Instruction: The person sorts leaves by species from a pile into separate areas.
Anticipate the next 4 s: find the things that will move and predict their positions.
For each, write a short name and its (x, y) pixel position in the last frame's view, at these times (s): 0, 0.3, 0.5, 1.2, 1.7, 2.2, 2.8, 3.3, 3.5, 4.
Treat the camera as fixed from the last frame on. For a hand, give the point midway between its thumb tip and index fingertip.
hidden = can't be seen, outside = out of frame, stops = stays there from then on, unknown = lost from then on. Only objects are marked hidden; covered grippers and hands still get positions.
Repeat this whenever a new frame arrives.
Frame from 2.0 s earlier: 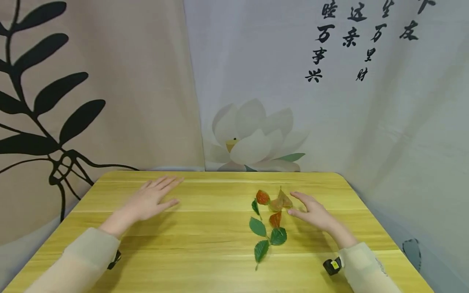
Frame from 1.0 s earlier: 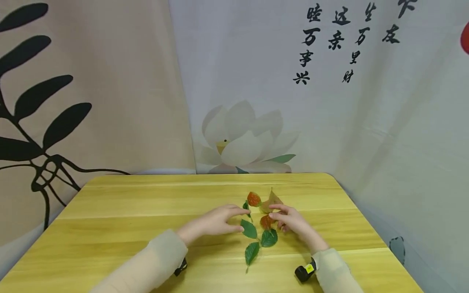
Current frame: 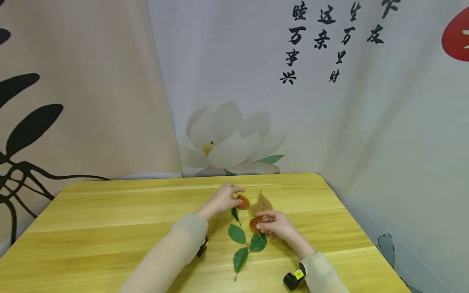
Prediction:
red-orange leaf: (243, 203) (243, 202) (243, 203) (244, 200) (231, 193) (185, 193) (119, 202) (103, 211) (104, 214) (104, 216)
left hand: (239, 196) (240, 197) (239, 200) (238, 200) (225, 193) (179, 190) (113, 198) (94, 207) (96, 210) (98, 213)

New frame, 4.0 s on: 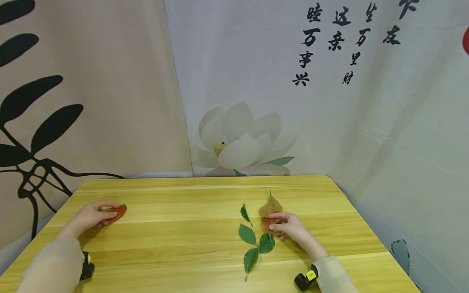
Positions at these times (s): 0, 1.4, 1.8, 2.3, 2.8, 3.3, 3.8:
red-orange leaf: (267, 224) (252, 201) (217, 197) (175, 199) (149, 209) (139, 212) (134, 216)
right hand: (264, 221) (249, 198) (213, 195) (170, 197) (145, 207) (135, 212) (130, 216)

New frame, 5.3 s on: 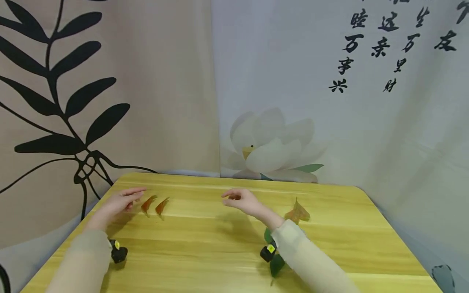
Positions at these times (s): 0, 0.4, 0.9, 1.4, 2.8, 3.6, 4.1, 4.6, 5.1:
red-orange leaf with tan underside: (292, 216) (292, 216) (292, 216) (292, 216) (297, 216) (296, 208) (287, 200) (261, 200) (222, 201)
left hand: (143, 190) (184, 177) (253, 199) (280, 209) (290, 218) (292, 206) (283, 195) (258, 194) (220, 194)
right hand: (218, 199) (277, 200) (305, 203) (303, 212) (310, 201) (305, 209) (304, 210) stops

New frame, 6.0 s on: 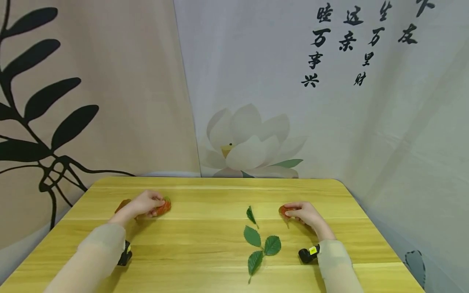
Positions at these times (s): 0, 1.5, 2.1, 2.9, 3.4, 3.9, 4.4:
red-orange leaf with tan underside: (285, 212) (285, 211) (285, 211) (285, 210) (281, 204) (231, 196) (195, 207)
left hand: (161, 202) (162, 206) (167, 210) (163, 209) (156, 209) stops
right hand: (281, 209) (281, 208) (282, 207) (282, 206) (277, 201) (227, 193) (191, 204)

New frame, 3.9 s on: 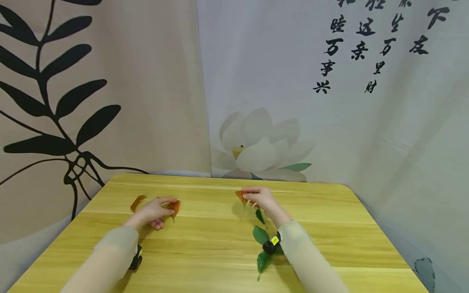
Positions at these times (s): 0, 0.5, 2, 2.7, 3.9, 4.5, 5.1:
red-orange leaf with tan underside: (242, 196) (207, 205) (184, 208) stops
left hand: (172, 206) (170, 206) (166, 202) (183, 194) (261, 232) (263, 235) (262, 237)
right hand: (238, 193) (202, 202) (179, 201) (218, 200) (283, 239) (280, 241) (282, 243)

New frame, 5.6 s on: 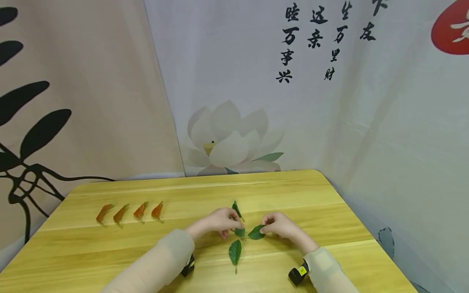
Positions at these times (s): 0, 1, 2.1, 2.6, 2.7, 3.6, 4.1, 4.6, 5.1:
oval green leaf: (239, 230) (234, 224) (233, 225) (233, 225) (233, 225) (215, 223) (185, 234) (164, 242) (155, 246)
round dark green leaf: (257, 232) (262, 218) (263, 218) (261, 220) stops
left hand: (237, 225) (234, 221) (231, 222) (232, 222) (232, 222) (215, 221) (186, 232) (164, 238) (156, 243)
right hand: (257, 229) (259, 215) (259, 210) (256, 218) stops

